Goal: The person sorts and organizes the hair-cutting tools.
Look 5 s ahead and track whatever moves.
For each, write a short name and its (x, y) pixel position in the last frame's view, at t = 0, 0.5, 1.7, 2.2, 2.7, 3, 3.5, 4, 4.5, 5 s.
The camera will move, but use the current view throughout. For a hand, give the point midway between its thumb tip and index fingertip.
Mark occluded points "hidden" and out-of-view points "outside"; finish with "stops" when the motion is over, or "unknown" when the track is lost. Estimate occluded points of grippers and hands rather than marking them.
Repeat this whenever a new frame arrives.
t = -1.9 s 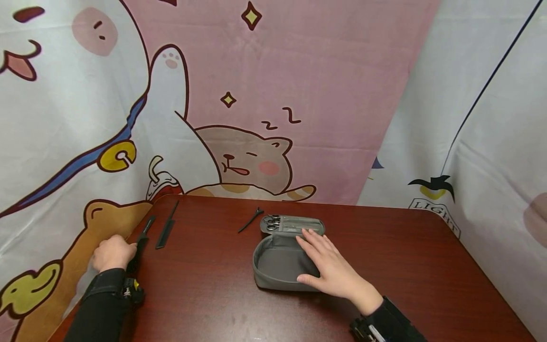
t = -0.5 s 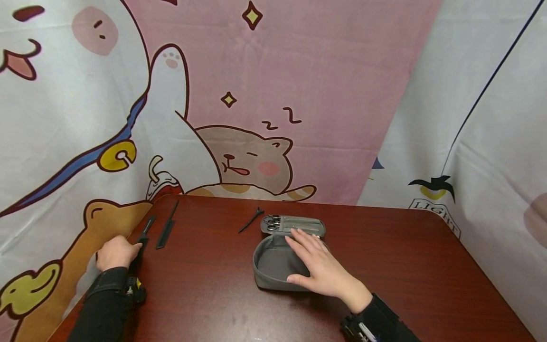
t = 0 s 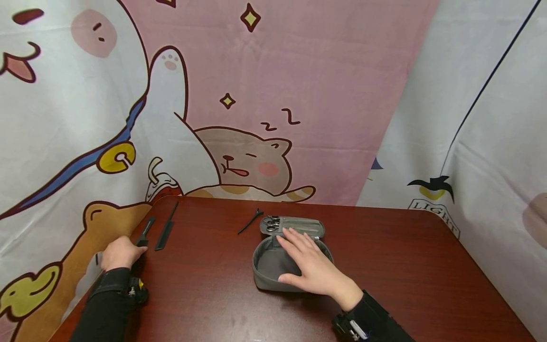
wide black handled comb: (141, 245) (146, 244) (195, 213) (218, 215) (242, 219) (248, 220) (251, 222) (252, 223) (269, 220) (272, 228)
left hand: (138, 251) (140, 248) (192, 221) (218, 224) (241, 228) (248, 229) (251, 230) (253, 231) (243, 221) (259, 221)
right hand: (281, 259) (275, 259) (266, 244) (257, 246) (254, 248) (256, 251) (259, 255) (263, 255) (284, 246) (292, 248)

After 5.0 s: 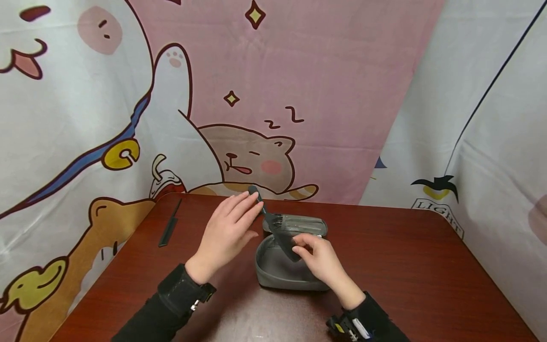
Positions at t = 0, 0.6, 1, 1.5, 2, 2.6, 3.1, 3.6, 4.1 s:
wide black handled comb: (275, 226) (276, 240) (270, 242) (273, 242) (276, 245) (281, 248) (285, 250) (289, 256) (293, 261)
left hand: (262, 219) (269, 225) (265, 229) (263, 233) (264, 237) (268, 241) (267, 249) (273, 255) (280, 261)
right hand: (295, 246) (295, 254) (295, 255) (299, 250) (321, 235) (333, 244) (334, 251) stops

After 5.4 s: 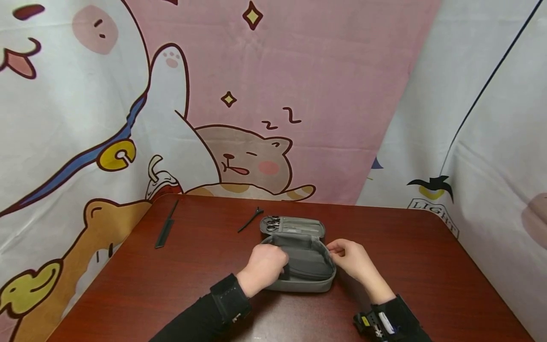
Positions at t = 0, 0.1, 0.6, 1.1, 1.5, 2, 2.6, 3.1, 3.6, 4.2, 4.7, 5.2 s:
left hand: (285, 273) (284, 273) (282, 275) (284, 273) (283, 274) (284, 277) (282, 249) (239, 225) (209, 216) (183, 213) (168, 223) (163, 233)

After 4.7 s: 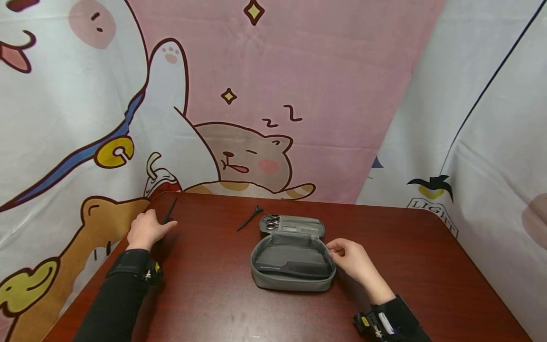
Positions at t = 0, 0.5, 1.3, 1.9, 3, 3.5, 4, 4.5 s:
thin black tail comb: (168, 219) (168, 219) (165, 221) (167, 224) (187, 217) (216, 211) (252, 213) (278, 219)
left hand: (167, 221) (162, 232) (161, 235) (162, 237) (185, 227) (207, 223) (237, 230) (259, 240)
right hand: (332, 253) (332, 253) (332, 253) (332, 253) (331, 252) (327, 232) (315, 223) (309, 217)

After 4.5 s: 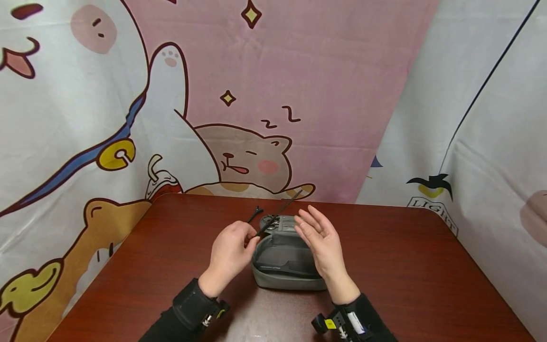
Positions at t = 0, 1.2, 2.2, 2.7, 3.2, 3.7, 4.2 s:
thin black tail comb: (274, 218) (290, 231) (299, 231) (295, 234) (284, 238) (279, 247) (277, 253)
left hand: (259, 240) (273, 247) (259, 241) (260, 245) (260, 251) stops
right hand: (308, 216) (304, 217) (300, 219) (290, 231) (284, 242) (282, 252) (279, 258)

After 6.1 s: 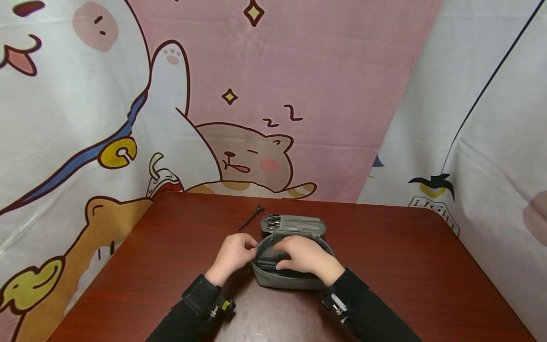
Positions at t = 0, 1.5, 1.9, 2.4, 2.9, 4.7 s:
left hand: (258, 251) (259, 252) (259, 252) (259, 250) (253, 232) (251, 226)
right hand: (277, 261) (324, 237) (329, 241) (327, 246) stops

